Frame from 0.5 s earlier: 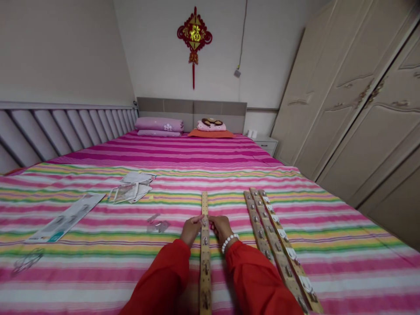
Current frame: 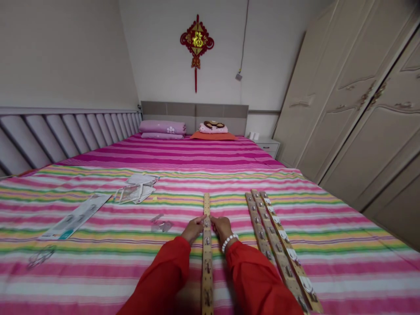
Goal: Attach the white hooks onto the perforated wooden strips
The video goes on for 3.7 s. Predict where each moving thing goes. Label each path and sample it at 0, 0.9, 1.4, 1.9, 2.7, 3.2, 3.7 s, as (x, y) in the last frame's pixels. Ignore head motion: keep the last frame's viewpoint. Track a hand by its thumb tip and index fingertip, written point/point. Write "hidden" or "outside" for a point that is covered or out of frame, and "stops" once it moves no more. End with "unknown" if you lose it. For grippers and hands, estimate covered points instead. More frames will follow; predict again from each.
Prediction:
clear adhesive hook: (165, 227) (163, 229) (161, 221) (189, 223) (208, 207) stops
left hand: (206, 226)/(208, 216) (164, 232)/(166, 224) (161, 223)/(159, 224) (185, 227)/(184, 225) (206, 210)/(203, 206) stops
right hand: (208, 215)/(213, 223) (215, 222)/(218, 233) (216, 223)/(218, 233) (216, 220)/(217, 223) (211, 206)/(213, 208) stops

